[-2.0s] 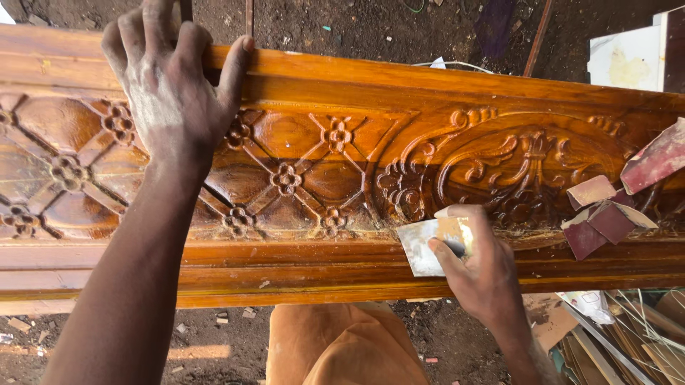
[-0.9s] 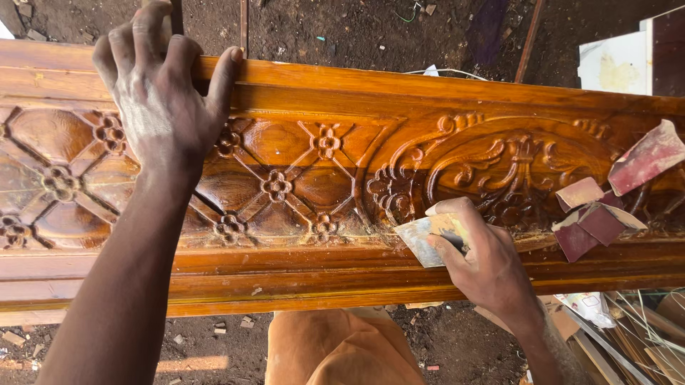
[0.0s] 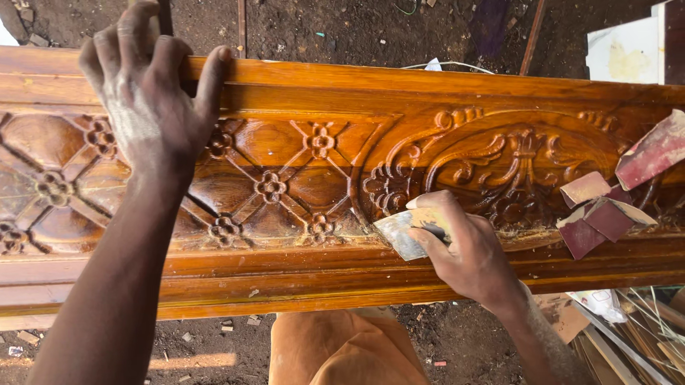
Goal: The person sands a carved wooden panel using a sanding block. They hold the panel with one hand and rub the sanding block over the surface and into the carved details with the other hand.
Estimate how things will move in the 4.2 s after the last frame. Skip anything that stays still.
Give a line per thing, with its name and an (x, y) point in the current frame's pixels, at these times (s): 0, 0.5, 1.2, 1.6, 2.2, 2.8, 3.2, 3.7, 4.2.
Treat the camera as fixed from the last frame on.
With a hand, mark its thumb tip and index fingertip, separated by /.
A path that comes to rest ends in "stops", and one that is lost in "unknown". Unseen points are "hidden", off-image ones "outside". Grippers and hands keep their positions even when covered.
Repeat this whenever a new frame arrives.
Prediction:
flat metal scraper blade: (412, 232) (409, 229) (410, 289) (411, 283) (414, 274) (419, 266) (410, 275) (415, 266) (421, 282)
left hand: (212, 75)/(182, 78) (215, 67)/(184, 75) (230, 62)/(195, 74) (231, 67)/(203, 71) (235, 69)/(204, 72) (236, 70)/(206, 71) (234, 67)/(203, 71) (238, 66)/(205, 69) (227, 64)/(193, 71)
right hand: (417, 232)/(422, 208) (409, 227)/(411, 204) (404, 293)/(408, 275) (407, 279)/(414, 253) (400, 296)/(420, 246) (423, 296)/(413, 242) (416, 305)/(408, 253) (412, 285)/(414, 240) (432, 316)/(428, 269)

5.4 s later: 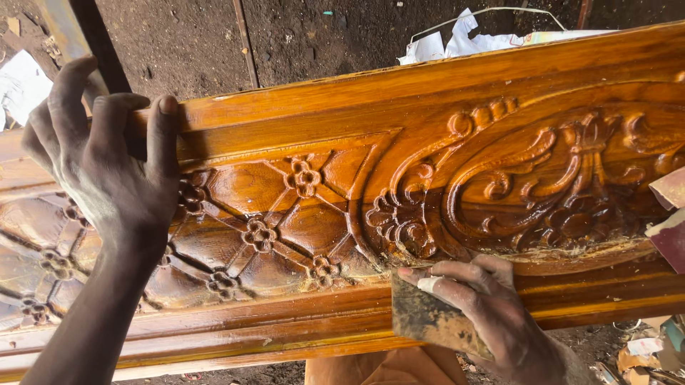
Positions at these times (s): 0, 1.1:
flat metal scraper blade: (432, 312) (408, 317)
right hand: (443, 369)/(434, 285) (413, 375)/(419, 285)

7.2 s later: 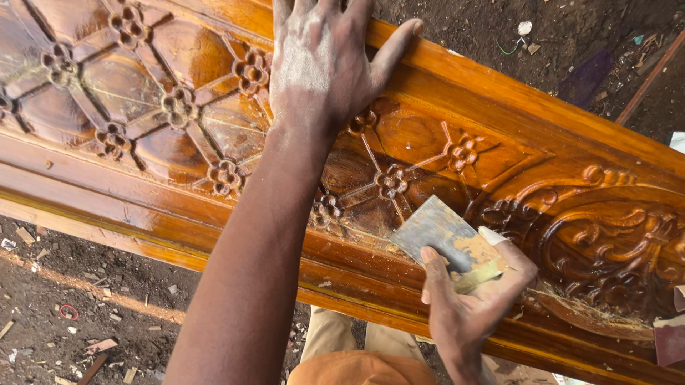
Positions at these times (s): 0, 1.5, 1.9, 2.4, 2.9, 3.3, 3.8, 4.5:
flat metal scraper blade: (447, 244) (391, 237) (392, 316) (392, 370) (540, 350) (561, 333) (562, 321) (555, 315)
right hand: (427, 253)/(490, 238) (379, 259)/(442, 248) (394, 331)/(423, 300) (402, 358)/(426, 329) (541, 366)/(597, 358) (574, 329)/(588, 308) (569, 313)/(586, 298) (563, 309)/(585, 295)

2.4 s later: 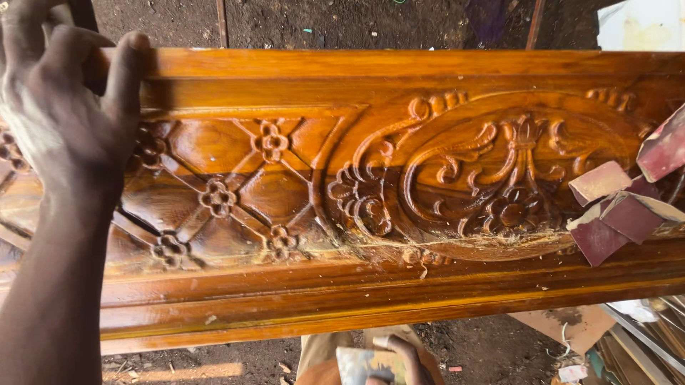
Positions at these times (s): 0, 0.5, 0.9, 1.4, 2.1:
flat metal scraper blade: (369, 370) (459, 312) (471, 287) (471, 273) (458, 270)
left hand: (127, 83)/(104, 93) (95, 81)/(74, 104) (97, 79)/(83, 85) (93, 83)/(80, 80) (78, 82)/(70, 84)
right hand: (379, 353)/(394, 316) (463, 329)/(516, 301) (480, 279)/(492, 249) (474, 262)/(491, 239) (463, 261)/(482, 237)

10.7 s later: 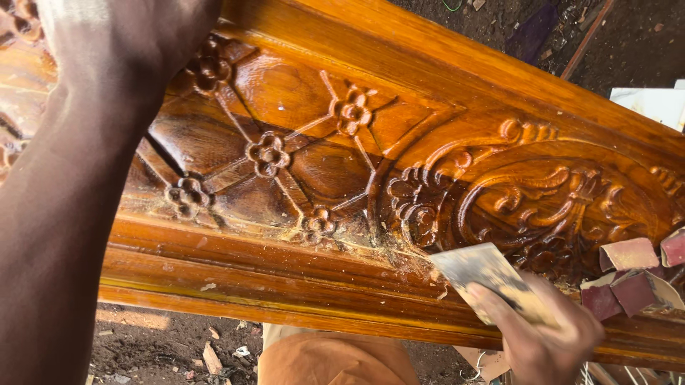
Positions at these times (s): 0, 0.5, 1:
flat metal scraper blade: (490, 284) (476, 283) (443, 318)
right hand: (482, 296)/(491, 275) (469, 291)/(478, 273) (446, 337)/(443, 327)

